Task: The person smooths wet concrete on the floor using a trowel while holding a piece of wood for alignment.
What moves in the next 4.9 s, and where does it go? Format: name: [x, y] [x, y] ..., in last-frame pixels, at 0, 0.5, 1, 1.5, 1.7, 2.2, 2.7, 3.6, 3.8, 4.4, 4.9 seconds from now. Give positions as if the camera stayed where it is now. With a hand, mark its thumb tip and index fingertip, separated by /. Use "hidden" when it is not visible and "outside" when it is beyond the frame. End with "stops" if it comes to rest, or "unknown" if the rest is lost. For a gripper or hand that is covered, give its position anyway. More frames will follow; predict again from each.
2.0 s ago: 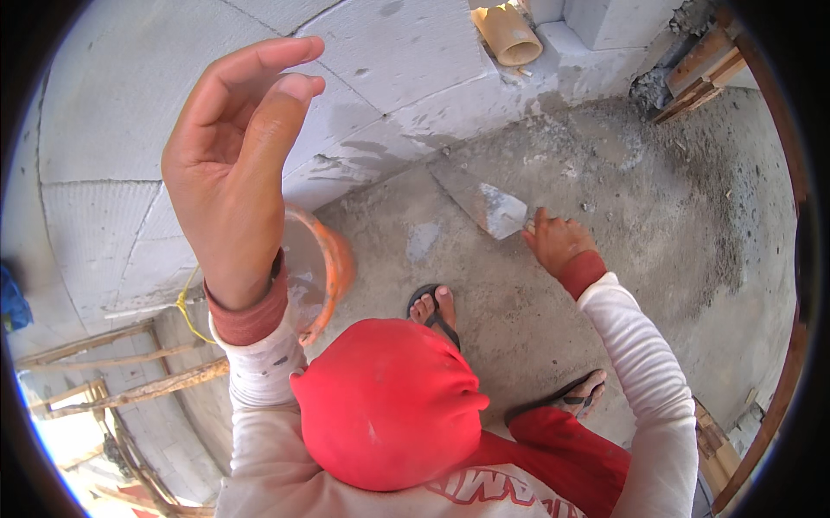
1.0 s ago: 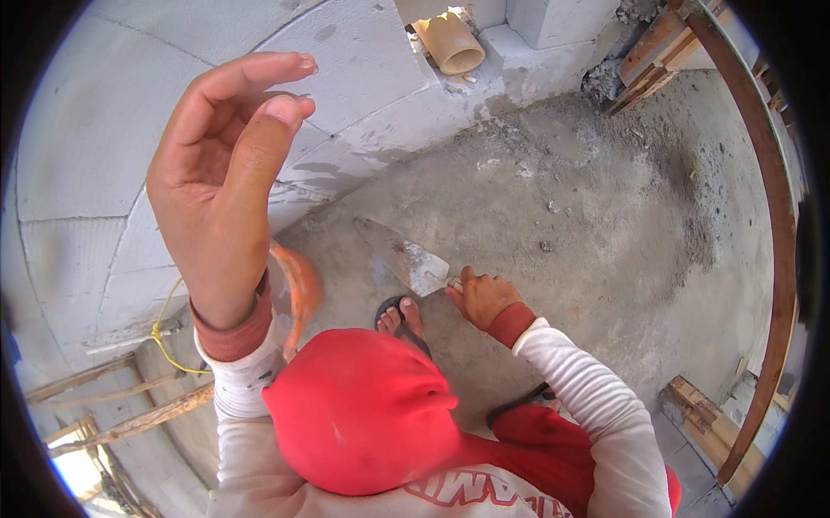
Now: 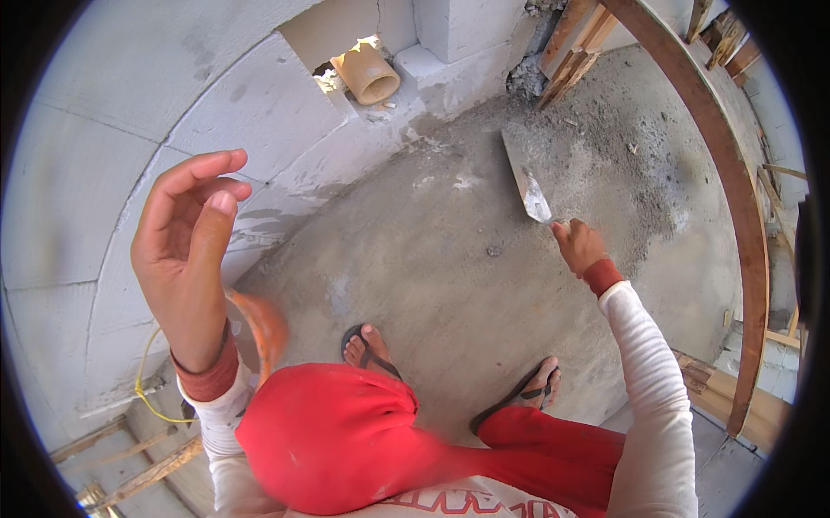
steel trowel with wooden handle: [532, 192] [550, 194] [520, 174] [522, 191] [579, 193] [558, 164] [569, 173] [610, 164] [573, 170] [462, 302] [641, 196]
left hand: [230, 194]/[229, 158] [130, 258]/[112, 178] [421, 323]/[377, 169] [435, 301]/[416, 180] [420, 302]/[393, 178] [379, 340]/[365, 209] [387, 356]/[378, 225] [391, 338]/[363, 223] [393, 326]/[372, 218] [432, 324]/[397, 209] [433, 359]/[395, 228]
right hand: [547, 225]/[562, 235] [569, 217]/[581, 233] [538, 193]/[533, 212] [550, 214]/[544, 231] [583, 217]/[575, 234] [570, 198]/[584, 203] [586, 196]/[594, 212] [632, 186]/[642, 196] [610, 186]/[621, 192] [511, 321]/[529, 313] [646, 218]/[647, 239]

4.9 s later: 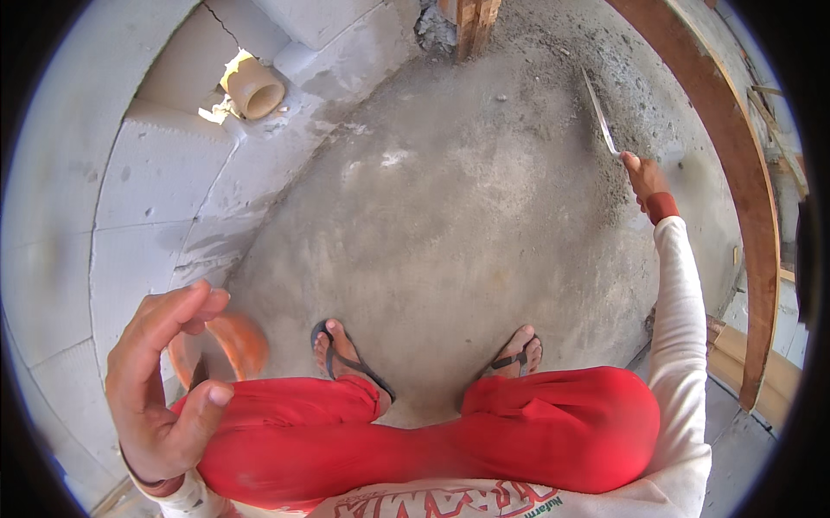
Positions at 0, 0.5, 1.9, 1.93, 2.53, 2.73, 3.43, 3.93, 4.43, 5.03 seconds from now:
steel trowel with wooden handle: [606, 129] [511, 254] [405, 297] [407, 286] [516, 161] [541, 158] [627, 136] [576, 178] [393, 263] [488, 200]
left hand: [229, 390]/[190, 283] [221, 390]/[180, 280] [287, 372]/[244, 236] [286, 374]/[244, 238] [240, 380]/[211, 265] [245, 375]/[216, 264] [258, 378]/[227, 259] [273, 365]/[248, 252] [325, 431]/[328, 342] [312, 441]/[317, 361]
right hand: [616, 154]/[623, 177] [553, 275]/[572, 274] [449, 296]/[469, 284] [450, 287]/[470, 276] [554, 187]/[568, 196] [580, 184]/[594, 190] [630, 159]/[636, 181] [609, 213]/[621, 220] [454, 274]/[471, 262] [518, 227]/[535, 226]

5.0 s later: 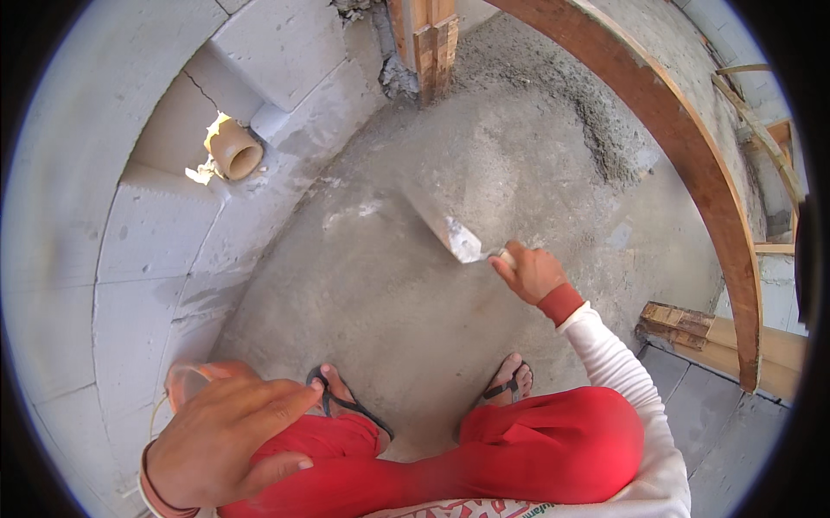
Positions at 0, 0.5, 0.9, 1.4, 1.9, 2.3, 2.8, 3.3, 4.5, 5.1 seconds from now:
steel trowel with wooden handle: [455, 237] [557, 172] [529, 224] [486, 257] [514, 264] [572, 221] [622, 235] [625, 300] [656, 211] [649, 209]
left hand: [304, 481]/[301, 407] [294, 470]/[305, 399] [296, 461]/[311, 384] [302, 467]/[318, 391] [309, 466]/[325, 394] [309, 471]/[325, 396] [320, 463]/[343, 388] [329, 392]/[357, 324] [301, 331]/[309, 285] [291, 364]/[303, 317]
right hand: [487, 259]/[504, 256] [580, 204]/[588, 215] [562, 249]/[571, 255] [525, 280]/[537, 281] [554, 284]/[569, 285] [592, 250]/[600, 262] [628, 262]/[624, 282] [597, 325]/[600, 330] [631, 209]/[630, 212] [620, 227]/[619, 227]

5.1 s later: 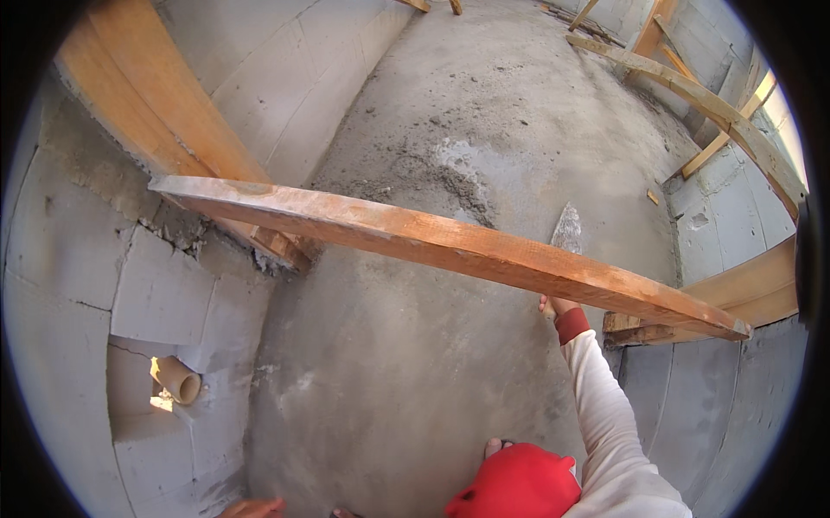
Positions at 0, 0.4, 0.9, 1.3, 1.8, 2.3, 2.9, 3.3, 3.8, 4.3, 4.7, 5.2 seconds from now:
steel trowel with wooden handle: [567, 238] [488, 216] [516, 239] [525, 233] [562, 357] [603, 430] outside hidden hidden [683, 102] [657, 90] [642, 57]
left hand: outside/[279, 502] outside outside [325, 498]/[323, 471] outside unknown
right hand: [546, 274]/[546, 273] [453, 226]/[459, 224] [510, 260]/[524, 244] [503, 294]/[518, 280] [542, 430]/[556, 414] [593, 500]/[602, 482] unknown

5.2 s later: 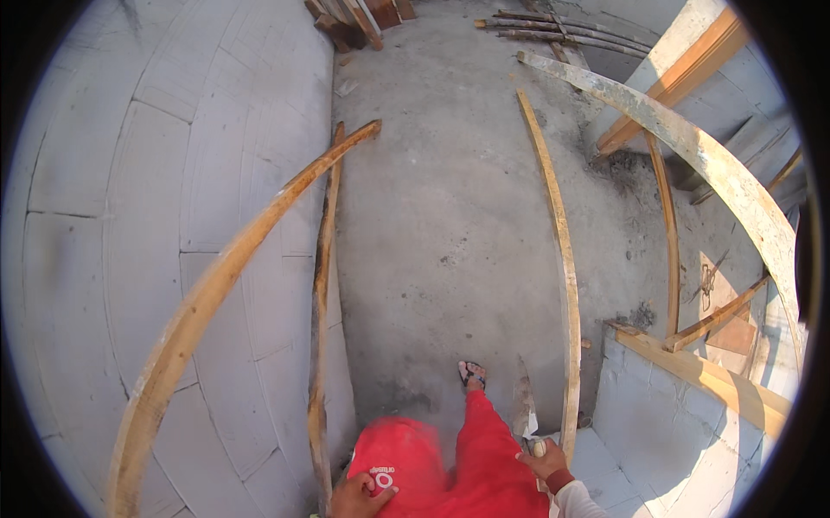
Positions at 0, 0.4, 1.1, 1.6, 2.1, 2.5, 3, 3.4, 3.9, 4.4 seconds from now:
steel trowel with wooden handle: [525, 414] [523, 410] [480, 442] [452, 438] [424, 390] [448, 408] [503, 424] [532, 428] [527, 434] [554, 424]
small gray plastic pipe fitting: [583, 419] [583, 419] [583, 419] [583, 419] [583, 419] [583, 419] [583, 420] [583, 421] [593, 413] [602, 403]
left hand: [395, 490]/[378, 489] [403, 410]/[387, 404] [434, 318]/[429, 309] [539, 283]/[535, 267] [554, 268]/[558, 251] [527, 345]/[533, 327] [512, 401]/[518, 409] [573, 421]/[588, 422] [581, 417]/[598, 420] [593, 414]/[606, 417]
right hand: [519, 457]/[537, 449] [498, 457]/[520, 450] [445, 463]/[453, 465] [426, 424]/[420, 424] [410, 362]/[401, 363] [431, 389]/[423, 396] [492, 412]/[491, 415] [521, 415]/[521, 417] [515, 418]/[515, 424] [541, 413]/[543, 417]

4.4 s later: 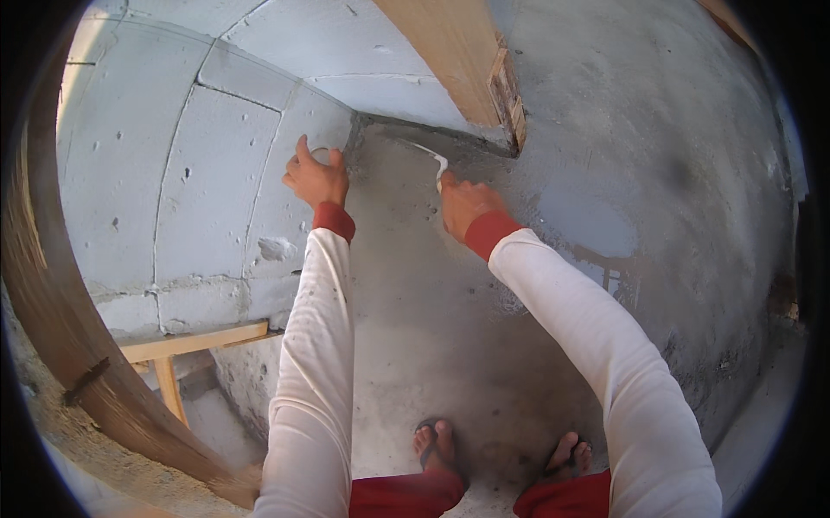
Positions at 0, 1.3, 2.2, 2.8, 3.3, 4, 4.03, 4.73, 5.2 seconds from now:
steel trowel with wooden handle: [429, 153] [355, 311] [373, 271] [358, 334] [348, 297] [349, 301] [350, 295] [337, 339] [372, 270]
small gray plastic pipe fitting: [322, 159] hidden [362, 363] [361, 362] [360, 359] [356, 358] [356, 357] [346, 363] [330, 373]
left hand: [333, 150]/[301, 137] [292, 308]/[263, 296] [340, 409]/[293, 397] [334, 415]/[288, 401] [336, 418]/[285, 404] [329, 420]/[281, 404] [328, 420]/[281, 404] [324, 430]/[273, 414] [316, 406]/[274, 398]
right hand: [457, 199]/[457, 179] [411, 331]/[395, 311] [401, 301]/[409, 287] [400, 335]/[404, 317] [414, 335]/[416, 314] [429, 339]/[427, 316] [429, 337]/[428, 313] [421, 358]/[415, 333] [427, 309]/[418, 282]

